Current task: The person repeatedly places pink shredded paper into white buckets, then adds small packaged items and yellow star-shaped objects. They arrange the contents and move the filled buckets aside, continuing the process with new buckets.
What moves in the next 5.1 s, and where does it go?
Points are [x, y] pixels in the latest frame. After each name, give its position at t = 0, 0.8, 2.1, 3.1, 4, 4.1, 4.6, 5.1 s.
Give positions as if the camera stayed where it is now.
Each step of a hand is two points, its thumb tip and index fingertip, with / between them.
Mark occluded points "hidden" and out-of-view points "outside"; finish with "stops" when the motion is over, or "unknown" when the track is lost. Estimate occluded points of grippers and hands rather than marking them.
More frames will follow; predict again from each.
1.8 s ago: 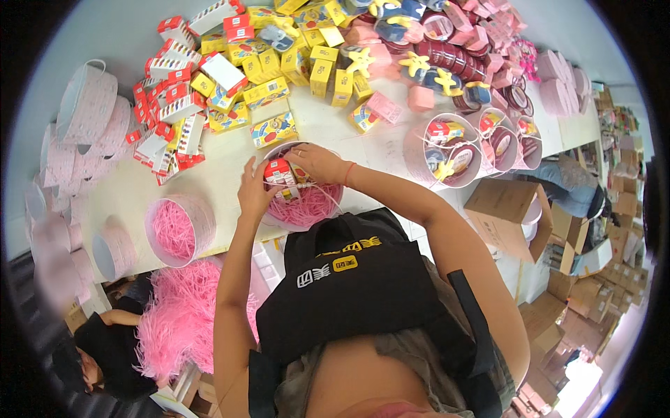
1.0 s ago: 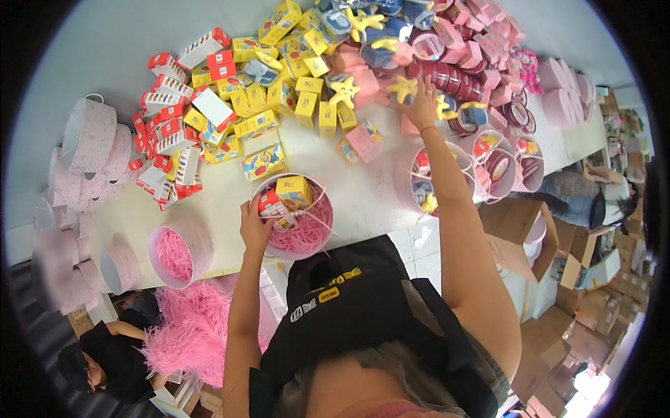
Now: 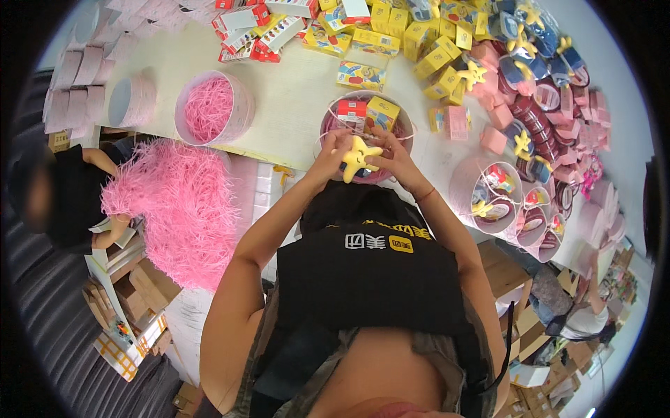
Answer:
round maroon Costa tin: hidden hidden [565, 164] [411, 147] [379, 158] [379, 156] [393, 161] [396, 159]
left hand: [351, 143]/[346, 133] [345, 168]/[344, 149] [385, 172]/[385, 161] [366, 139]/[357, 124] [358, 176]/[360, 135] [363, 178]/[362, 134] [379, 189]/[388, 150] [362, 167]/[374, 136]
right hand: [369, 158]/[370, 132] [356, 152]/[354, 140] [562, 170]/[565, 173] [416, 156]/[426, 129] [390, 168]/[377, 139] [391, 163]/[381, 136] [401, 163]/[393, 139] [404, 159]/[396, 136]

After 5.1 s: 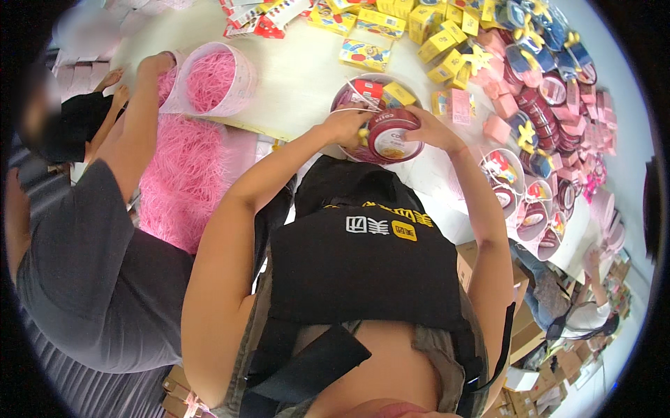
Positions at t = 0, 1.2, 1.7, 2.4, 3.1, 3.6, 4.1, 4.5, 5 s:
pale pink bucket with rope handles: [375, 115] [375, 115] [375, 115] [375, 115] [375, 116] [377, 121] [368, 125] [421, 149] [444, 161]
red and white carton: [366, 92] [366, 92] [366, 92] [366, 92] [366, 92] [379, 94] [364, 93] [418, 122] [445, 132]
yellow carton: [398, 96] [398, 96] [398, 96] [398, 96] [398, 96] [400, 105] [390, 107] [438, 134] [454, 144]
blue roll with yellow star: [362, 135] [355, 133] [364, 128] [356, 115] [356, 115] [356, 115] [354, 122] [424, 163] [457, 174]
round maroon Costa tin: [395, 136] [377, 141] [382, 137] [389, 136] [381, 134] [381, 134] [376, 138] [425, 163] [443, 171]
left hand: [359, 144]/[373, 114] [350, 141]/[369, 119] [357, 148]/[363, 131] [381, 148]/[384, 116] [360, 143]/[364, 138] [366, 101]/[373, 84] [335, 107]/[328, 92] [385, 137]/[382, 126] [414, 144]/[409, 131]
right hand: [402, 136]/[396, 114] [381, 147]/[385, 119] [385, 145]/[388, 118] [402, 127]/[411, 114] [407, 152]/[403, 144] [407, 129]/[404, 109] [469, 203]/[457, 205] [521, 211]/[536, 231] [524, 233]/[538, 242]

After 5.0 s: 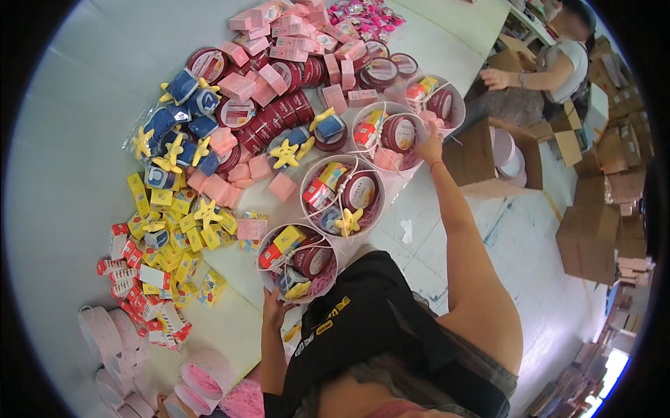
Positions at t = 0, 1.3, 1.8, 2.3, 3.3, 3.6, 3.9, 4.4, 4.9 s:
pale pink bucket with rope handles: [297, 263] [335, 196] stops
pale pink bucket with rope handles: [206, 376] [206, 376] [236, 327] [220, 346] [235, 320] stops
red and white carton: hidden [171, 318] [169, 320] [167, 340] [223, 329] [218, 329] [220, 336] [218, 337] [214, 332]
yellow carton: [210, 287] [210, 287] [210, 287] [210, 287] [210, 287] [210, 287] [212, 286] [205, 323] [224, 306]
filled pale pink gift bucket: [387, 138] hidden hidden hidden hidden hidden hidden hidden [403, 111]
left hand: [277, 286]/[272, 277] [229, 367]/[222, 365] [166, 325]/[168, 325] [177, 343]/[173, 335] [224, 340]/[215, 337] [224, 333]/[209, 323] [224, 337]/[209, 329] [223, 338]/[209, 332] [220, 332]/[206, 328]
right hand: [415, 141]/[430, 120] [232, 283]/[222, 273] [230, 308]/[226, 291] [211, 333]/[205, 320] [224, 330]/[211, 317] [216, 326]/[209, 318] [215, 285]/[206, 278] [208, 338]/[204, 307] [225, 319]/[226, 295]

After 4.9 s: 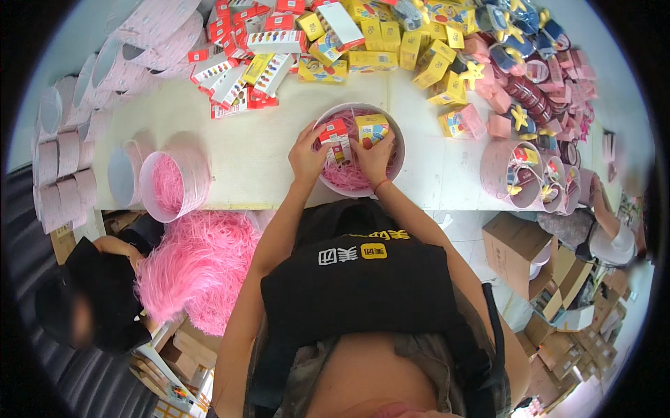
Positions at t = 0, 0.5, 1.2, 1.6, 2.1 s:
red and white carton: [335, 140] [348, 130] stops
pink roll with flower: hidden [484, 81] [484, 81] [486, 82] [404, 144]
left hand: [331, 145]/[321, 126] [340, 136]/[336, 115] [335, 137]/[325, 117] [335, 141]/[328, 125] [406, 144]/[404, 112]
right hand: [351, 141]/[383, 125] [370, 131]/[381, 122] [469, 119]/[488, 107] [475, 83]/[493, 73] [425, 118]/[393, 124]

